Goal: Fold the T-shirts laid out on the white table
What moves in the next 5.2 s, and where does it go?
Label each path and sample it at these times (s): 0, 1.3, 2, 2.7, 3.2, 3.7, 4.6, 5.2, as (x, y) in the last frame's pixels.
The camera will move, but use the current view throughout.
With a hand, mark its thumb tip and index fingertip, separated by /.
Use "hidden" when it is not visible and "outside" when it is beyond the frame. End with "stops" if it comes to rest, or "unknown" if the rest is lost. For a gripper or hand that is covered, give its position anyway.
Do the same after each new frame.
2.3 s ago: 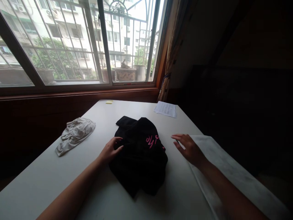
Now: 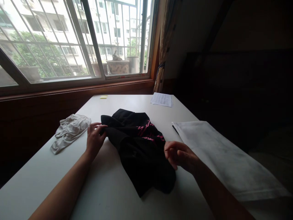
black T-shirt with pink lettering: (140, 149) (139, 153) stops
right hand: (177, 151)/(165, 149) (153, 157)/(148, 152) (152, 157)/(148, 152) (152, 157)/(148, 152) (153, 157)/(148, 152) (153, 157)/(148, 152) (152, 157)/(148, 152) (155, 149)/(151, 143)

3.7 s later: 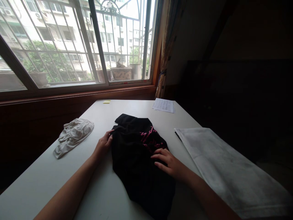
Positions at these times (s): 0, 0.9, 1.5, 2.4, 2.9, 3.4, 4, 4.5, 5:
black T-shirt with pink lettering: (142, 161) (142, 161) (142, 160) (132, 165) (133, 170) (142, 177) (143, 178) (144, 178) (113, 189)
left hand: (112, 135)/(115, 131) (113, 135)/(115, 131) (113, 136)/(114, 131) (123, 148)/(123, 133) (125, 151)/(126, 134) (117, 141)/(119, 137) (108, 193)/(118, 154) unknown
right hand: (156, 164)/(151, 159) (156, 164)/(151, 159) (158, 156)/(154, 150) (139, 196)/(129, 195) unknown

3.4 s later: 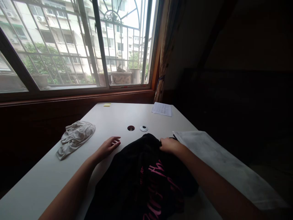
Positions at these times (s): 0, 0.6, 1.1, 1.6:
black T-shirt with pink lettering: (142, 178) (143, 179) (144, 179) (118, 187)
left hand: (120, 143)/(121, 139) (113, 191)/(121, 155) unknown
right hand: (160, 148)/(160, 144) (134, 150)/(132, 141) (141, 152)/(139, 149) (141, 174)/(136, 170)

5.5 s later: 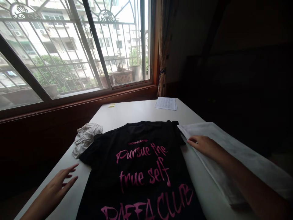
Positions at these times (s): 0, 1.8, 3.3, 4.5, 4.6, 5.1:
black T-shirt with pink lettering: (138, 172) (138, 169) (138, 166) stops
right hand: (187, 140)/(189, 143) (170, 129)/(171, 126) (145, 130)/(145, 124) (141, 127)/(142, 122) stops

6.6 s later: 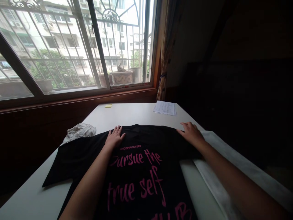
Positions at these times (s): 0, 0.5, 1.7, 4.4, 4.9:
black T-shirt with pink lettering: (131, 174) (131, 175) (130, 177) (129, 185) (129, 185)
left hand: (125, 133)/(122, 127) (125, 134)/(122, 127) (185, 205)/(192, 189) unknown
right hand: (177, 130)/(180, 124) (189, 136)/(192, 129) (199, 133)/(200, 127) (169, 184)/(168, 165) (170, 183)/(169, 165)

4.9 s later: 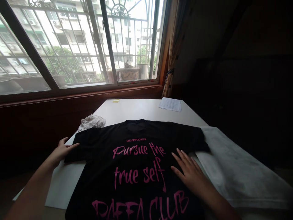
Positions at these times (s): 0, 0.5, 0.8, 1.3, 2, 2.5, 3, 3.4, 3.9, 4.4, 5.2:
left hand: (79, 139)/(68, 140) (72, 134)/(63, 132) (74, 132)/(66, 126) (103, 166)/(111, 153) (94, 161)/(98, 156) (91, 163)/(98, 162) (90, 166)/(96, 166) (91, 161)/(97, 153) (94, 161)/(100, 157) (95, 156)/(99, 155) (152, 145)/(153, 135)
right hand: (172, 168)/(172, 154) (167, 163)/(166, 151) (132, 154)/(129, 143) (118, 134)/(120, 128) (111, 130)/(113, 126) (105, 129)/(103, 125) (105, 129)/(104, 125) (99, 139)/(98, 133) (107, 143)/(106, 135) (127, 179)/(116, 166) (196, 132)/(203, 128)

